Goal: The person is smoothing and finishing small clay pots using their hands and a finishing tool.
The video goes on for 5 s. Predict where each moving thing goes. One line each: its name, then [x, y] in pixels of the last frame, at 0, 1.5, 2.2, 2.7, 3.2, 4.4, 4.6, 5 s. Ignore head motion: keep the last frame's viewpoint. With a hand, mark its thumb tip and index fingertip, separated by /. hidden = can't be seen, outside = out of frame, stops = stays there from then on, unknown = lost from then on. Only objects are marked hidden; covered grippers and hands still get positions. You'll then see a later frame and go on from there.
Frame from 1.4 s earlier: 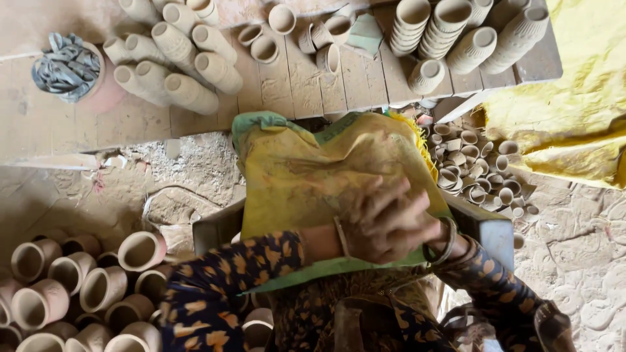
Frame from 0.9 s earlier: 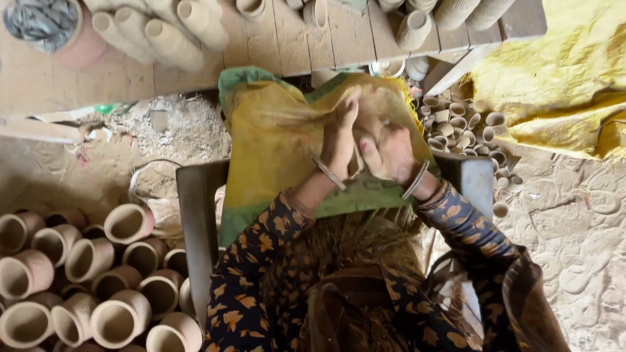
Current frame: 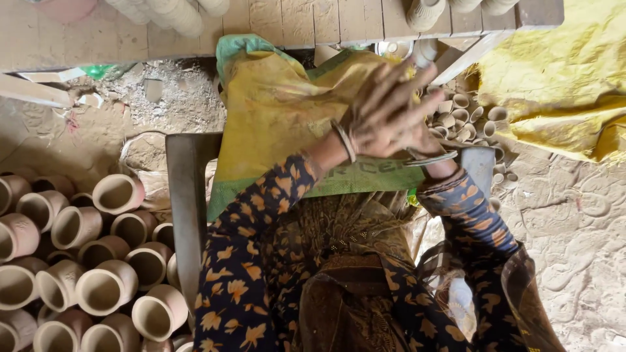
small ribbed clay cup: hidden [403, 93] [390, 92] [384, 104] [411, 82] [389, 96] [379, 96] [401, 101]
dusty sandpaper piece: hidden hidden [396, 102] [389, 118] [399, 96] [397, 108] [365, 128] [388, 90]
left hand: [409, 89]/[410, 50] [383, 82]/[381, 55] [385, 106]/[386, 110] [382, 127]/[377, 103] [397, 125]/[403, 115] [395, 120]/[393, 98] [383, 114]/[386, 110] [394, 123]/[410, 102]
right hand: [406, 78]/[433, 69] [420, 69]/[396, 68] [399, 82]/[386, 84] [387, 91]/[369, 94] [408, 89]/[405, 71] [399, 88]/[390, 77] [390, 84]/[377, 82] [418, 67]/[395, 77]

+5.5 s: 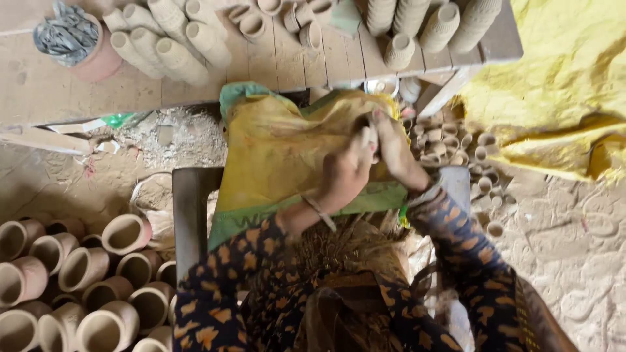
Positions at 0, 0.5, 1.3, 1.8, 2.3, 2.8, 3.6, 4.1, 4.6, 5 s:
small ribbed clay cup: [366, 127] [379, 126] [403, 124] [402, 97] [354, 127] [353, 130] [355, 129] [354, 141] [379, 146] [358, 148]
dusty sandpaper piece: [368, 143] [370, 142] [333, 124] [304, 127] [329, 125] [329, 143] [317, 123] [312, 107] [365, 142] [314, 130]
left hand: [381, 148]/[376, 134] [387, 156]/[384, 142] [336, 139]/[342, 107] [301, 118]/[304, 106] [317, 120]/[325, 98] [310, 124]/[334, 105] [318, 136]/[323, 130] [336, 115]/[324, 85] [350, 127]/[337, 95] [303, 114]/[306, 93]
right hand: [382, 113]/[366, 127] [391, 123]/[374, 118] [428, 103]/[401, 99] [385, 115]/[392, 94] [347, 153]/[351, 118] [345, 157]/[363, 113] [359, 149]/[357, 132] [343, 162]/[339, 149] [358, 147]/[355, 141] [379, 140]/[368, 137]

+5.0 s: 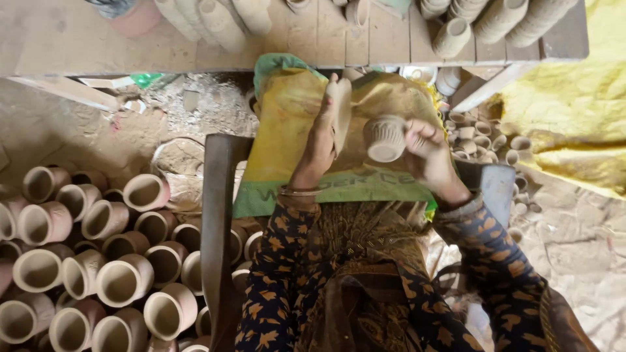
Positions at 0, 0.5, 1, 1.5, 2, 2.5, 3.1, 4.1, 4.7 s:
small ribbed clay cup: [384, 138] [391, 145] [398, 151] [410, 132] [407, 152] hidden hidden [409, 141] [395, 136]
dusty sandpaper piece: [340, 115] [415, 132] [366, 104] [373, 134] [392, 111] [401, 132] [411, 157] [355, 138] [355, 135]
left hand: [332, 97]/[337, 76] [418, 136]/[415, 97] [366, 103]/[364, 72] [363, 120]/[369, 93] [419, 112]/[411, 72] [438, 120]/[441, 81] [422, 158]/[428, 118] [367, 144]/[358, 100] [341, 141]/[356, 99]
right hand: [409, 133]/[396, 128] [419, 123]/[402, 124] [419, 117]/[401, 115] [439, 106]/[418, 106] [419, 122]/[407, 108] [454, 142]/[452, 104] [406, 137]/[400, 120] [427, 118]/[412, 115] [424, 120]/[405, 120]

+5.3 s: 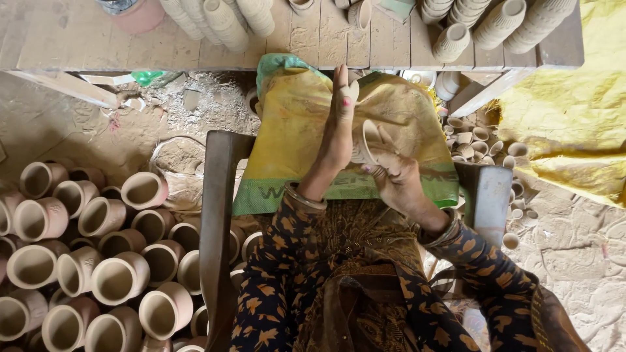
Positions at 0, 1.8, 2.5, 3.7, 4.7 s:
small ribbed clay cup: [377, 144] hidden [422, 142] hidden [381, 148]
dusty sandpaper piece: [350, 96] [427, 164] hidden [412, 144] [358, 109]
left hand: [348, 103]/[341, 66] [424, 145]/[423, 105] [374, 145]/[373, 99] [400, 156]/[409, 124] [376, 122]/[368, 90]
right hand: [365, 164]/[356, 155] [451, 156]/[442, 118] [440, 111]/[427, 123] [441, 120]/[416, 113] [368, 166]/[364, 158]

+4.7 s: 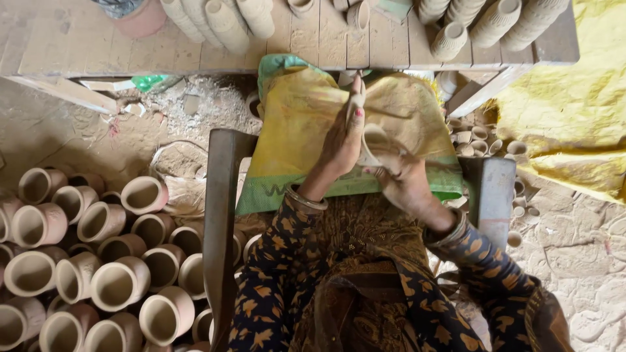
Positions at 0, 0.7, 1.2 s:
small ribbed clay cup: [379, 148] [395, 148] [376, 156]
dusty sandpaper piece: [356, 110] [376, 143] [363, 162]
left hand: [374, 122]/[366, 91] [383, 145]/[370, 107] [372, 129]/[377, 105]
right hand: [367, 166]/[363, 158] [379, 159]/[374, 151] [380, 174]/[376, 162]

